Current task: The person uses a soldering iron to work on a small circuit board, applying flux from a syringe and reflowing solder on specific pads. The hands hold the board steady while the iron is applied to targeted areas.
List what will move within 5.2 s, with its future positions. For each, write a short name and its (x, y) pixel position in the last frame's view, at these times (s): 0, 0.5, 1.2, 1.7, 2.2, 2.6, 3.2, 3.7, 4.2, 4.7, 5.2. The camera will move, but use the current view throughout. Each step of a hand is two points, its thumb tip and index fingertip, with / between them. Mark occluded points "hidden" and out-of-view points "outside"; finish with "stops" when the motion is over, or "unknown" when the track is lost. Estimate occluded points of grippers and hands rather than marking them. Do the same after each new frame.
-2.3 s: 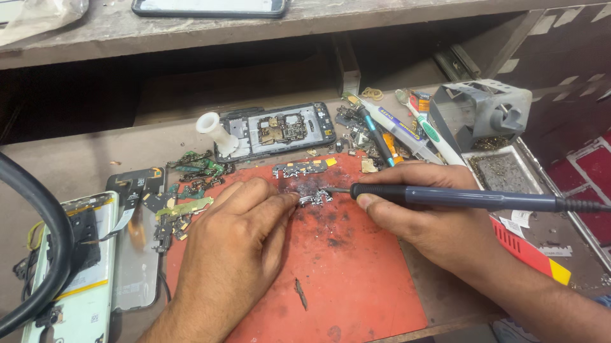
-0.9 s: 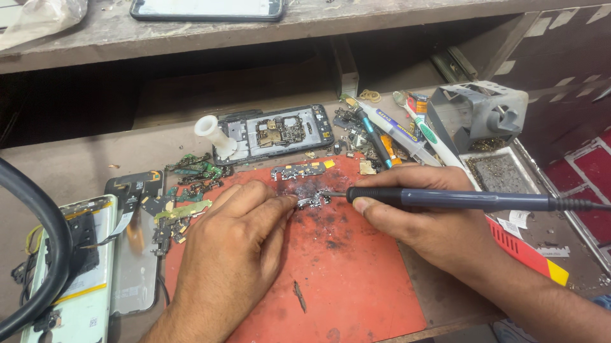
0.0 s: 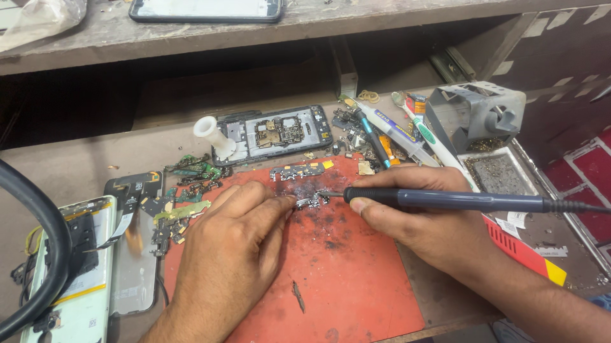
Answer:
right hand: (361, 206)/(357, 189) (361, 206)/(358, 187) (367, 203)/(365, 185) stops

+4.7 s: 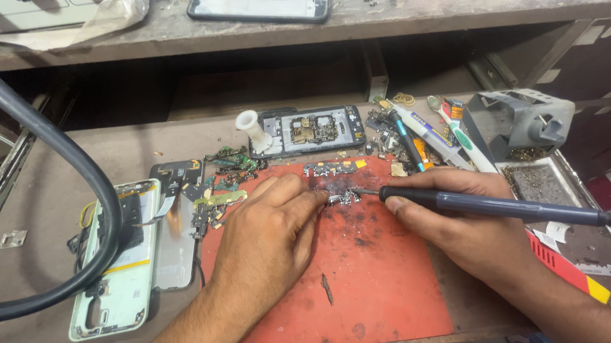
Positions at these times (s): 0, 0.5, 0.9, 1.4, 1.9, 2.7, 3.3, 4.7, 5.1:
blue-grey soldering iron: (483, 204) (483, 203) (486, 204) (487, 205) (488, 205) (489, 207) (487, 205) (491, 211) (492, 217)
right hand: (397, 206)/(393, 189) (398, 205)/(394, 187) (399, 205)/(397, 190) (400, 203)/(400, 189) (399, 204)/(399, 190) (400, 203)/(400, 191) (397, 203)/(397, 189) (401, 209)/(399, 195) (405, 215)/(401, 199)

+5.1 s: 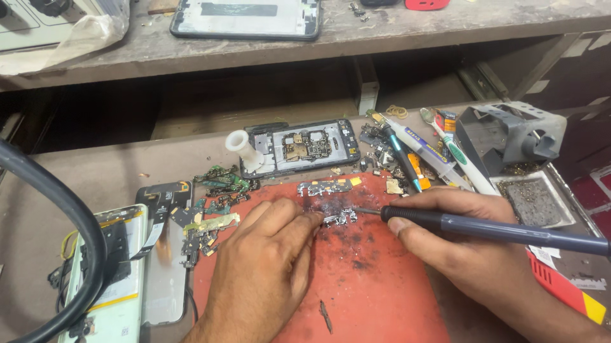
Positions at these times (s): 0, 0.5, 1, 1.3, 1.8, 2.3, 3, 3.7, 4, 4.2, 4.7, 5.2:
blue-grey soldering iron: (487, 229) (486, 225) (482, 219) stops

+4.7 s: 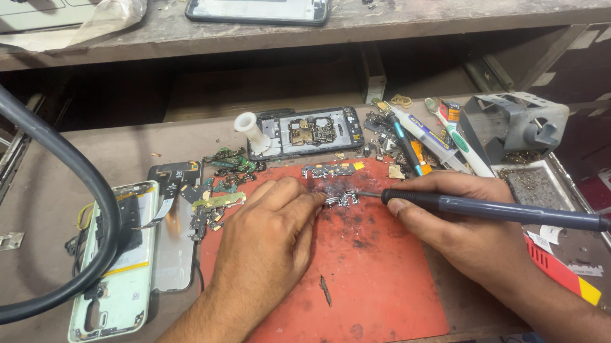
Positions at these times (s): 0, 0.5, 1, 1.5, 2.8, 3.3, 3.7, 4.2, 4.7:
small black circuit board: (342, 198) (341, 200) (341, 200) (340, 200) (341, 199) (340, 199) (340, 198) (332, 185) (324, 167)
curved metal tweezers: hidden hidden hidden hidden (325, 210) (325, 206) (324, 204) (316, 191) (306, 171)
left hand: (316, 215)/(319, 200) (312, 216)/(319, 201) (312, 218)/(319, 200) (312, 215)/(319, 201) (299, 223)/(318, 202) (297, 223)/(316, 201) (301, 222)/(316, 202) (291, 207)/(306, 190) (284, 181)/(303, 164)
right hand: (398, 207)/(397, 193) (396, 207)/(395, 193) (392, 211)/(390, 194) (392, 209)/(390, 192) (399, 202)/(395, 185) (399, 202)/(395, 186) (399, 201)/(397, 185) (403, 196)/(400, 179) (397, 195)/(395, 180)

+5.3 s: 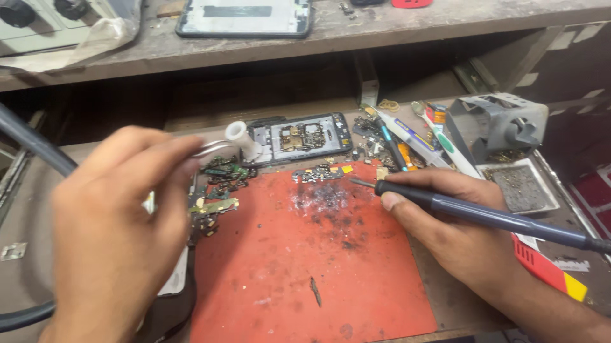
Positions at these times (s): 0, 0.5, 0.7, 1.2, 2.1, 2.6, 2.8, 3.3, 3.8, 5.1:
blue-grey soldering iron: (477, 213) (473, 209) (475, 209) (476, 209) (487, 210) (479, 214) (476, 223) (476, 213) (481, 215) (555, 196)
narrow yellow-green circuit board: (215, 206) (219, 208) (222, 204) (232, 201) (370, 193) (372, 188) (364, 196) (342, 218) (340, 208) hidden
curved metal tweezers: (208, 149) (217, 212) (221, 213) (223, 207) (330, 194) (326, 197) (325, 186) (323, 221) (328, 215) (372, 166)
left hand: (188, 164)/(194, 144) (196, 227)/(209, 208) (200, 229)/(215, 209) (198, 223)/(210, 207) (315, 205)/(322, 188) (312, 213)/(321, 187) (310, 198)/(318, 174) (325, 239)/(321, 222) (323, 228)/(312, 220) (378, 184)/(400, 181)
right hand: (389, 201)/(387, 182) (398, 201)/(394, 181) (399, 201)/(395, 183) (396, 202)/(392, 184) (405, 186)/(403, 171) (395, 196)/(394, 175) (388, 201)/(386, 178) (390, 194)/(391, 174) (397, 192)/(398, 172) (474, 148)/(470, 130)

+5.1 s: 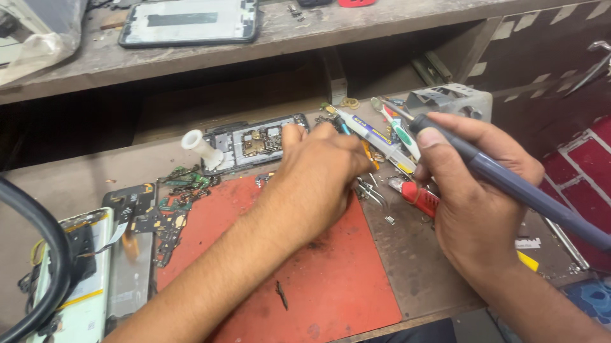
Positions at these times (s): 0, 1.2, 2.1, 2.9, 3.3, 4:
blue-grey soldering iron: (504, 178) (469, 173) (445, 198) stops
translucent flux syringe: (376, 139) (227, 119) (249, 149) (251, 150) (249, 152) (242, 160)
left hand: (346, 181)/(367, 175) (240, 140)/(159, 24) (270, 163)/(228, 94) (270, 163)/(229, 92) (270, 163)/(228, 90) (264, 171)/(224, 100)
right hand: (429, 139)/(424, 121) (397, 162)/(388, 150) (365, 194)/(363, 175) stops

